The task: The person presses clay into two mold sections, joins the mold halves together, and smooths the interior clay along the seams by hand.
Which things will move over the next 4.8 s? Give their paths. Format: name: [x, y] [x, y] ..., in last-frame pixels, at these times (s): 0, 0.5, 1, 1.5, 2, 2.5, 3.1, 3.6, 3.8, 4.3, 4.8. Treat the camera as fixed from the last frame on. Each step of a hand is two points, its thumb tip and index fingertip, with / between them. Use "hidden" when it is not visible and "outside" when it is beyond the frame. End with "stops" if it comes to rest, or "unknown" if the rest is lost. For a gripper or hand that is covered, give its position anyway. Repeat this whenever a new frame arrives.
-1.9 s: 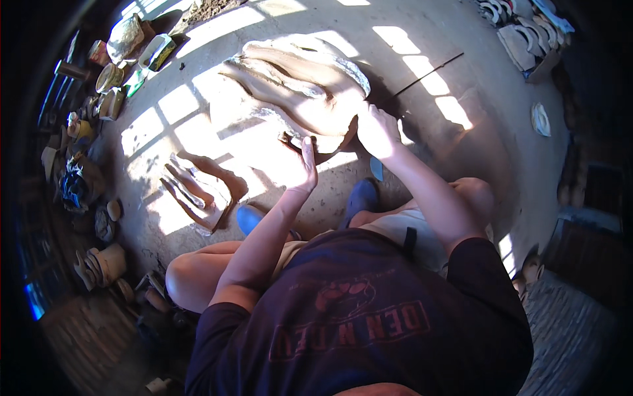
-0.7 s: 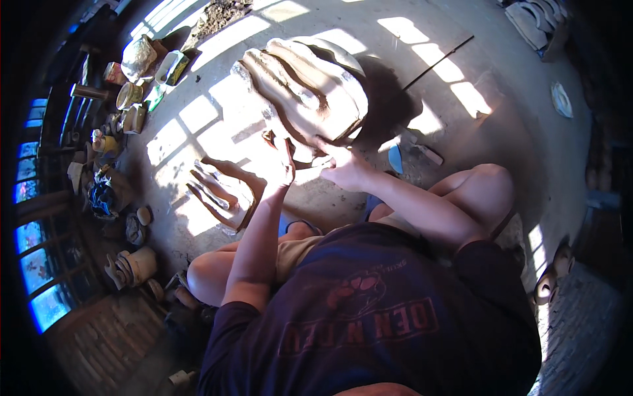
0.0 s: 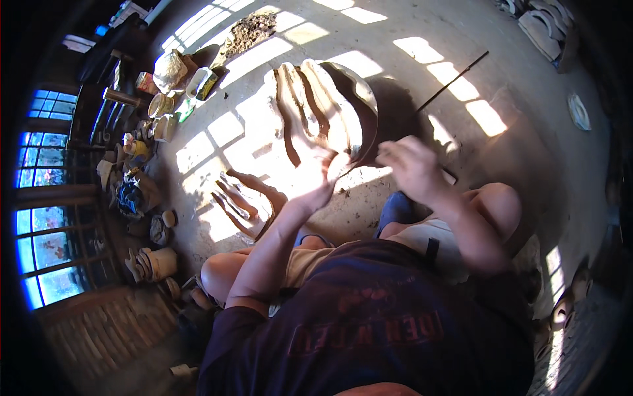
grooved plaster mold half: [315, 111] [308, 113] [299, 117] stops
grooved plaster mold half: [244, 206] [244, 206] [244, 206] [238, 208] [246, 203] [247, 206] [245, 195] [167, 182] [122, 180] [134, 167] [179, 275]
left hand: [344, 167]/[335, 157] [289, 152]/[259, 144] [278, 162]/[254, 153] [216, 179]/[217, 181] [246, 194]/[245, 197] [247, 195]/[246, 198] [241, 197]/[241, 198] [164, 196]/[165, 191] [134, 199]/[134, 187] [156, 213]/[171, 130] [187, 187]/[185, 122]
right hand: [380, 160]/[387, 151] [451, 134]/[450, 131] [532, 152]/[532, 152] [525, 189]/[535, 181] [430, 141]/[436, 132] [388, 149]/[383, 152] [428, 149]/[425, 142] [312, 167]/[310, 143] [253, 114]/[248, 118] [348, 52]/[300, 61] [328, 68]/[304, 93]

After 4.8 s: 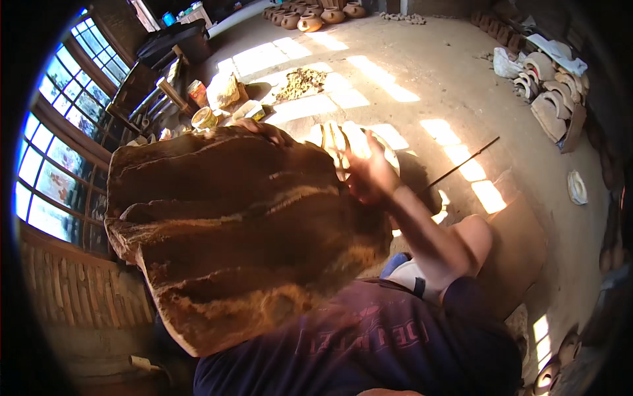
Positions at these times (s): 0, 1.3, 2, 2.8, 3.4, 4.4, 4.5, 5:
grooved plaster mold half: [336, 139] hidden hidden hidden hidden hidden hidden [339, 83]
grooved plaster mold half: [242, 233] [335, 156] [333, 165] [331, 168] [331, 166] [336, 169] [338, 162] [322, 127]
left hand: [269, 176]/[267, 136] [322, 138]/[320, 156] [324, 150]/[322, 169] [321, 150]/[315, 177] [322, 150]/[316, 176] [310, 145]/[315, 151] [311, 136]/[321, 141] [307, 115]/[299, 111]
right hand: [375, 133]/[359, 145] [362, 128]/[364, 122] [355, 137]/[363, 138] [351, 143]/[371, 144] [354, 146]/[374, 148] [345, 134]/[346, 139] [350, 129]/[352, 135] [349, 101]/[352, 95]

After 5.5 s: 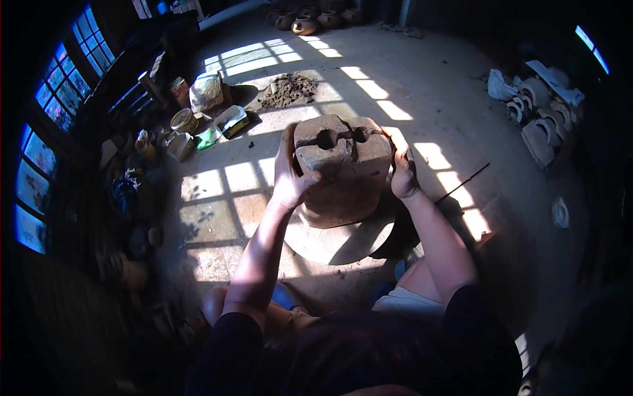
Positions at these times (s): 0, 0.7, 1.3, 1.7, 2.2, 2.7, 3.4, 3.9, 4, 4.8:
grooved plaster mold half: [341, 126] [329, 126] [314, 124] [284, 129] [276, 131] [309, 128] [335, 122] [314, 144] [308, 149] [352, 161]
grooved plaster mold half: [342, 178] [341, 181] [326, 179] [314, 181] [308, 184] [328, 177] [343, 179] [349, 171] [343, 175] [321, 165]
left hand: [323, 175]/[295, 123] [340, 161]/[299, 127] [270, 190]/[283, 180] [268, 204]/[274, 188] [281, 207]/[273, 194] [273, 180]/[274, 163] [336, 161]/[300, 133] [338, 203]/[313, 162] [343, 204]/[319, 167] [359, 193]/[315, 163]
right hand: [392, 144]/[384, 122] [361, 126]/[358, 119] [383, 159]/[360, 160] [373, 169]/[354, 169] [374, 168]/[352, 170] [397, 153]/[372, 149] [384, 121]/[361, 120] [418, 150]/[408, 164] [449, 157]/[430, 169] [422, 170]/[395, 169]

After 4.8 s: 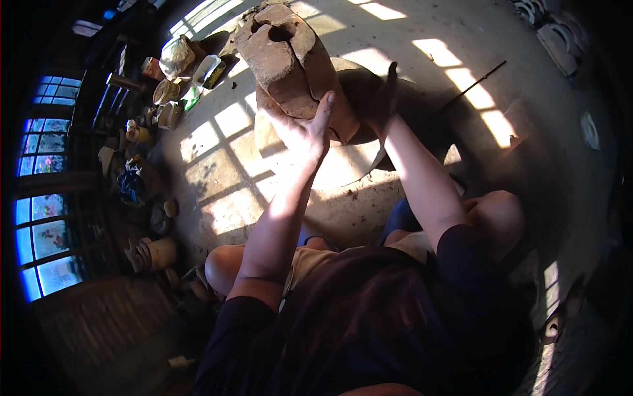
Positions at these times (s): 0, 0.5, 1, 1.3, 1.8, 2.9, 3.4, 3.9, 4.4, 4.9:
grooved plaster mold half: [318, 64] [262, 50] [274, 21] hidden hidden hidden hidden hidden hidden hidden
grooved plaster mold half: [282, 79] [310, 80] [300, 78] [310, 86] [323, 103] [308, 125] [310, 116] [312, 108] [318, 104] [314, 109]
round pottery turntable: [331, 144] [338, 147] [336, 156] [336, 156] [336, 156] [336, 156] [336, 156] [336, 156] [336, 156] [325, 141]
left hand: [331, 99]/[263, 80] [295, 111]/[266, 78] [289, 103]/[268, 82] [276, 82]/[279, 79] [281, 85]/[295, 84] [307, 147]/[280, 143] [304, 114]/[295, 109] [297, 122]/[281, 110] [295, 114]/[287, 100] [290, 110]/[283, 95]
right hand: [420, 61]/[384, 65] [353, 60]/[359, 50] [333, 68]/[324, 43] [324, 39]/[321, 39] [327, 52]/[336, 65] [230, 89]/[251, 106] [245, 46]/[264, 67] [270, 11]/[281, 34] [307, 33]/[317, 57] [319, 74]/[327, 106]

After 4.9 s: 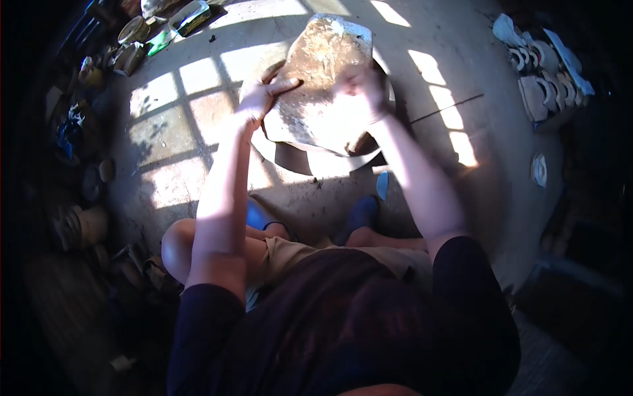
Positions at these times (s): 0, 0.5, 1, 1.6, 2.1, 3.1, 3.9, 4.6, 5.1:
grooved plaster mold half: hidden [333, 131] [383, 129] [383, 155] [368, 165] [362, 169] [364, 168] [358, 168] [356, 168]
grooved plaster mold half: [318, 87] [329, 84] [347, 92] [359, 103] [351, 98] [349, 94] [352, 98] [350, 98] [348, 101]
round pottery turntable: [315, 124] [316, 128] [328, 133] [363, 96] stops
left hand: [296, 80]/[286, 63] [303, 58]/[287, 33] [363, 139]/[391, 102] [354, 160]/[387, 137] [344, 167]/[382, 141] [345, 166]/[384, 142] [346, 161]/[383, 138] [336, 161]/[373, 142] [331, 161]/[369, 145]
right hand: [368, 57]/[353, 90] [392, 171]/[391, 171] [395, 177]/[391, 171] [341, 186]/[341, 172] [354, 173]/[359, 178] [346, 185]/[348, 165] [337, 183]/[335, 169] [366, 181]/[361, 168] [370, 170]/[366, 163]

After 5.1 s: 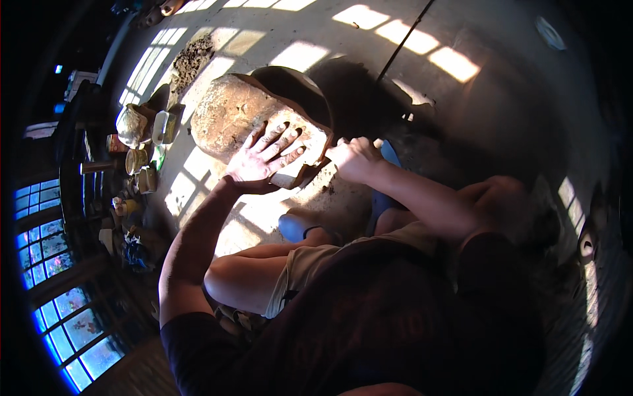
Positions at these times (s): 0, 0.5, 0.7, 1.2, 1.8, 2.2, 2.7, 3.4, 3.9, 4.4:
grooved plaster mold half: [309, 173] [310, 171] [306, 174] [307, 172] [311, 170] [312, 170] [309, 173] [313, 171] [309, 160] [305, 148]
grooved plaster mold half: [257, 129] [258, 127] [259, 125] [257, 126] [256, 127] [258, 127] [259, 127] [258, 124] [254, 132] [247, 137]
left hand: [286, 180]/[302, 148] [286, 178]/[302, 143] [288, 178]/[303, 145] [287, 172]/[301, 145] [289, 179]/[302, 144] [289, 177]/[301, 142] [290, 175]/[302, 144] [289, 174]/[302, 143] [285, 173]/[291, 137] [293, 154]/[288, 117]
right hand: [338, 160]/[333, 156] [333, 163]/[333, 154] [369, 36]/[364, 64] [347, 56]/[330, 93] [335, 144]/[333, 138] [331, 177]/[322, 161] [327, 169]/[327, 162] [337, 154]/[330, 151] [321, 174]/[320, 160] [462, 116]/[463, 114]

